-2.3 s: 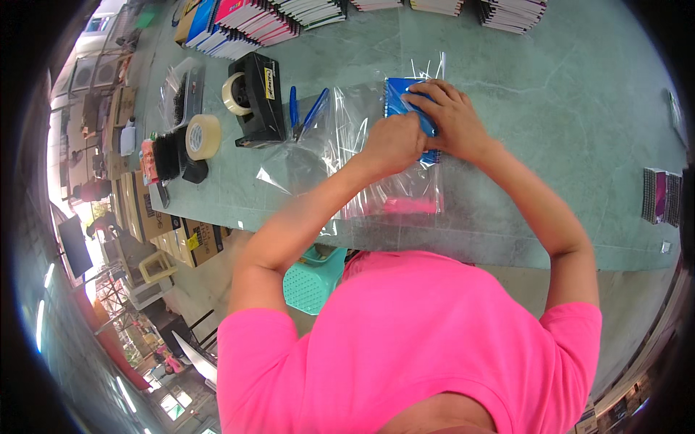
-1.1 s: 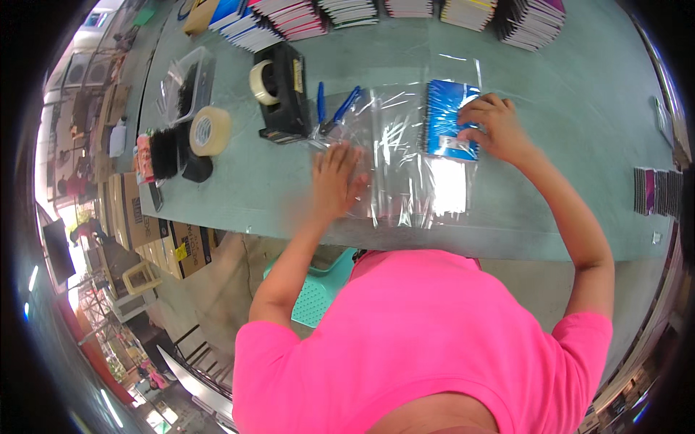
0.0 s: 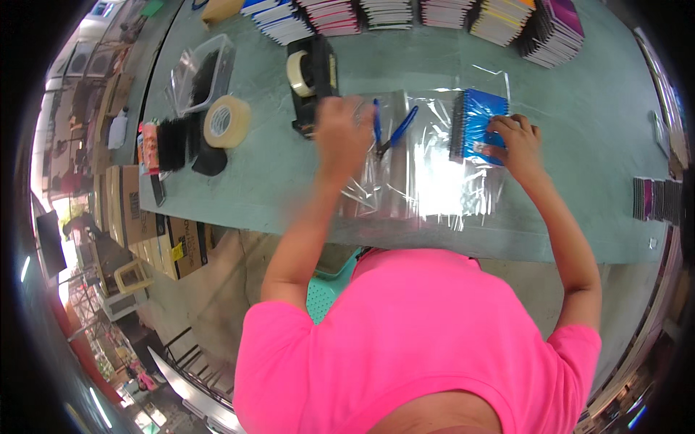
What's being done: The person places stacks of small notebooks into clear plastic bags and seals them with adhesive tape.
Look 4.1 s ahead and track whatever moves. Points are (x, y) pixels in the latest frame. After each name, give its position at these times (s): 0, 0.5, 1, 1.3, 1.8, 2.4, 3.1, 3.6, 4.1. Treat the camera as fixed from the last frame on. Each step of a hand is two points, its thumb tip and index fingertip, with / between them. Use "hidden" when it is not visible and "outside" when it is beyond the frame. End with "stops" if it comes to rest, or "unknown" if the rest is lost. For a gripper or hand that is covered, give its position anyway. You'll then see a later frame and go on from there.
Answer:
left hand: (362, 108)/(345, 102) (301, 128)/(310, 139) (480, 130)/(465, 122) (469, 117)/(450, 99) (470, 157)/(461, 97) (484, 150)/(479, 89) (483, 119)/(486, 117) (474, 147)/(481, 93) (473, 124)/(477, 108)
right hand: (487, 150)/(490, 130) (490, 147)/(494, 102) (473, 152)/(494, 101) (473, 149)/(503, 103) (485, 144)/(507, 110) (506, 145)/(525, 125) (490, 158)/(486, 137) (489, 156)/(490, 140) (492, 128)/(489, 108)

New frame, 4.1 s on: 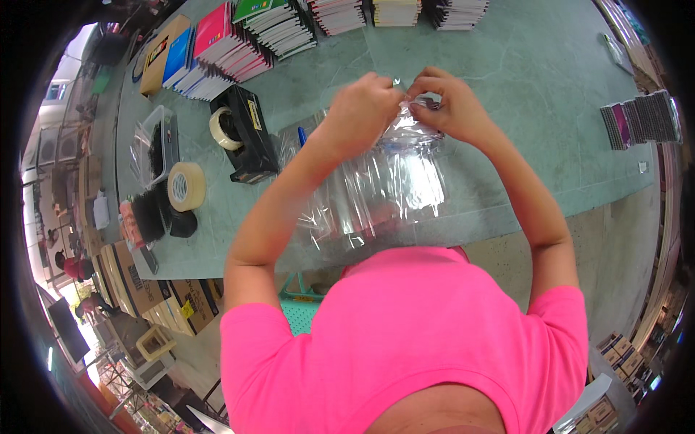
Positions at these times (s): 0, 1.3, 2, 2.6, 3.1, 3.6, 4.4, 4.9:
plastic-wrapped bundle of spiral notebooks: (410, 119) (403, 128) (405, 126) (404, 123) (401, 127) (388, 141) stops
left hand: (393, 120)/(393, 102) (251, 176)/(257, 185) (405, 128)/(400, 144) (458, 190)/(459, 183) (391, 125)/(379, 101) (349, 116)/(379, 122) (369, 210)/(380, 199) (377, 136)/(377, 132)
right hand: (415, 117)/(406, 97) (431, 125)/(415, 112) (412, 144)/(405, 106) (399, 131)/(366, 81) (398, 151)/(421, 99) (400, 121)/(391, 120) (412, 159)/(408, 139) (404, 164)/(392, 144)

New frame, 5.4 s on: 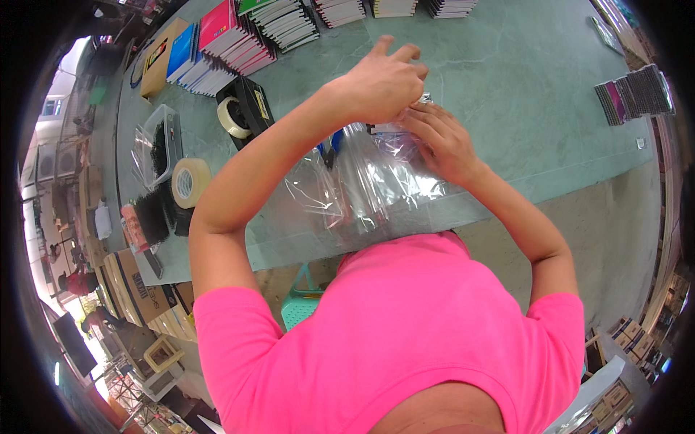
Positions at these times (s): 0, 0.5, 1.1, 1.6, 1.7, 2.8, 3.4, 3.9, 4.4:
plastic-wrapped bundle of spiral notebooks: (400, 118) (400, 128) (400, 114) (398, 109) (401, 113) (367, 144) (364, 152) (389, 141) (383, 132)
left hand: (395, 105)/(395, 104) (388, 108)/(389, 76) (393, 124)/(387, 81) (392, 109)/(391, 86) (394, 111)/(394, 94) (242, 138)/(243, 144) (283, 155)/(290, 161) (374, 143)/(361, 154) (240, 144)/(249, 158)
right hand: (417, 138)/(401, 121) (415, 136)/(400, 124) (410, 132)/(406, 121) (407, 117)/(409, 94) (410, 116)/(408, 95) (413, 122)/(385, 105) (404, 124)/(381, 100) (403, 135)/(382, 97) (410, 88)/(399, 89)

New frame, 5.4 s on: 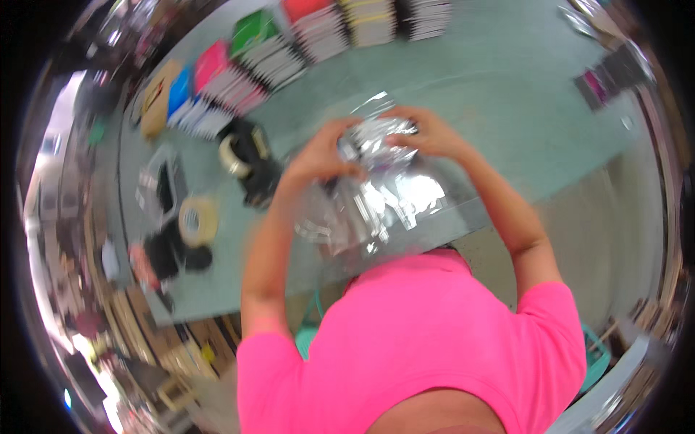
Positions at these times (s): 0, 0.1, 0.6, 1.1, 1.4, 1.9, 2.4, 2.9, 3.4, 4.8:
plastic-wrapped bundle of spiral notebooks: (380, 144) (404, 143) (534, 128) (600, 79) (592, 68) (595, 77) stops
stack of assorted-color spiral notebooks: hidden hidden hidden hidden hidden hidden (229, 120) (258, 90) (272, 115) (342, 114)
left hand: (369, 167)/(357, 129) (389, 171)/(388, 125) (514, 223)/(525, 205) (512, 219)/(521, 205) (517, 216)/(525, 201) (215, 88)/(204, 80) (194, 92)/(181, 96) (227, 86)/(224, 91) (235, 87)/(246, 74) (258, 39)/(264, 27)
right hand: (389, 133)/(383, 121) (407, 125)/(398, 119) (517, 155)/(532, 118) (590, 102)/(600, 85) (590, 95)/(597, 80) (500, 62)/(500, 43) (223, 108)/(224, 112) (256, 79)/(260, 85) (291, 87)/(281, 98) (347, 94)/(336, 97)

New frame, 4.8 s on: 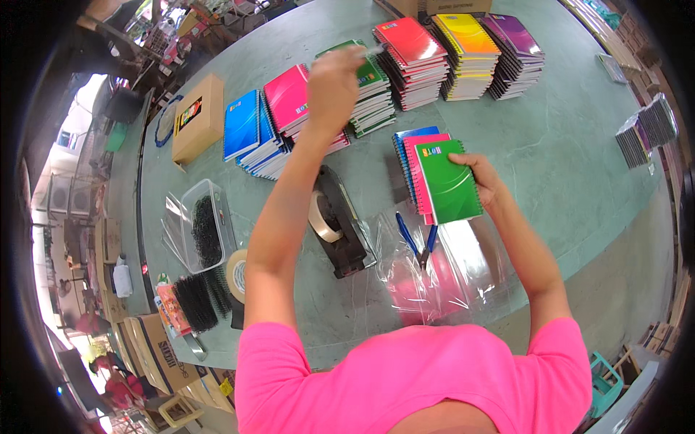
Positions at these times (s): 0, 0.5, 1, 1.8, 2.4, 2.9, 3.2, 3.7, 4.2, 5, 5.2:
blue-handled pliers: (419, 242) (419, 242) (419, 242) (419, 242) (419, 242) (419, 242) (419, 242) (424, 229) (344, 303) stops
stack of assorted-color spiral notebooks: (441, 178) (450, 178) (476, 165) (533, 167) (551, 174) (468, 265) (475, 264) (484, 237) (497, 218) (465, 261) (463, 263)
left hand: (361, 72)/(367, 58) (416, 58)/(417, 51) (422, 65)/(411, 53) (551, 122)/(539, 105) (519, 184)/(545, 167) (472, 278)/(458, 246) (478, 286)/(456, 250) (431, 236)/(420, 224) (374, 295)/(339, 286) (477, 280)/(439, 246) (468, 281)/(440, 257)
right hand: (450, 157)/(433, 157) (465, 152)/(449, 152) (495, 143)/(474, 143) (548, 151)/(525, 143) (562, 153)/(539, 152) (492, 278)/(483, 218) (472, 285)/(479, 231) (483, 264)/(491, 219) (496, 245)/(501, 200) (464, 295)/(472, 234) (456, 290)/(467, 239)

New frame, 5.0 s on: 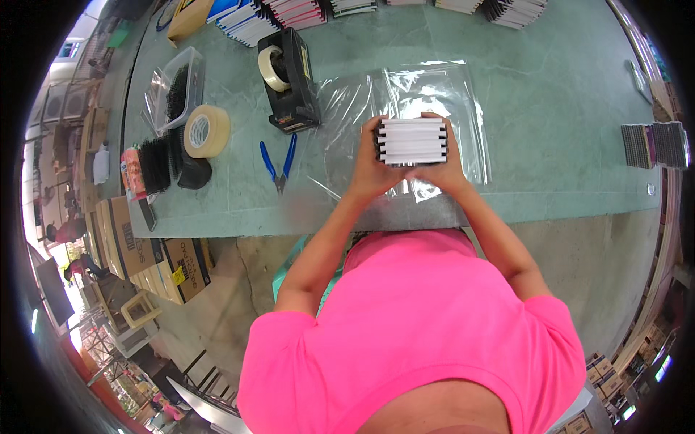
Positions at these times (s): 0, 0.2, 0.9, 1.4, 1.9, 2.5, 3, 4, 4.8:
stack of assorted-color spiral notebooks: (412, 142) (410, 146) (397, 138) (387, 136) (401, 129) (404, 127) (408, 121) (410, 120) (416, 124)
clear plastic wrapping sheet: (402, 136) (402, 136) (402, 136) (426, 143) (432, 140) (427, 143) (429, 140) (432, 143) (421, 127)
left hand: (422, 171)/(386, 119) (414, 172)/(384, 130) (410, 155)/(386, 121) (399, 148)/(385, 134) (414, 140)/(398, 130) (417, 135)/(402, 129) (419, 132)/(404, 124) (409, 113)/(386, 112) (425, 81)/(416, 58)
right hand: (401, 176)/(425, 117) (396, 174)/(419, 123) (437, 129)/(448, 104) (468, 128)/(469, 127) (463, 138)/(464, 141) (466, 142)/(469, 145) (469, 141)/(474, 146) (467, 122)/(477, 140) (404, 138)/(413, 136)

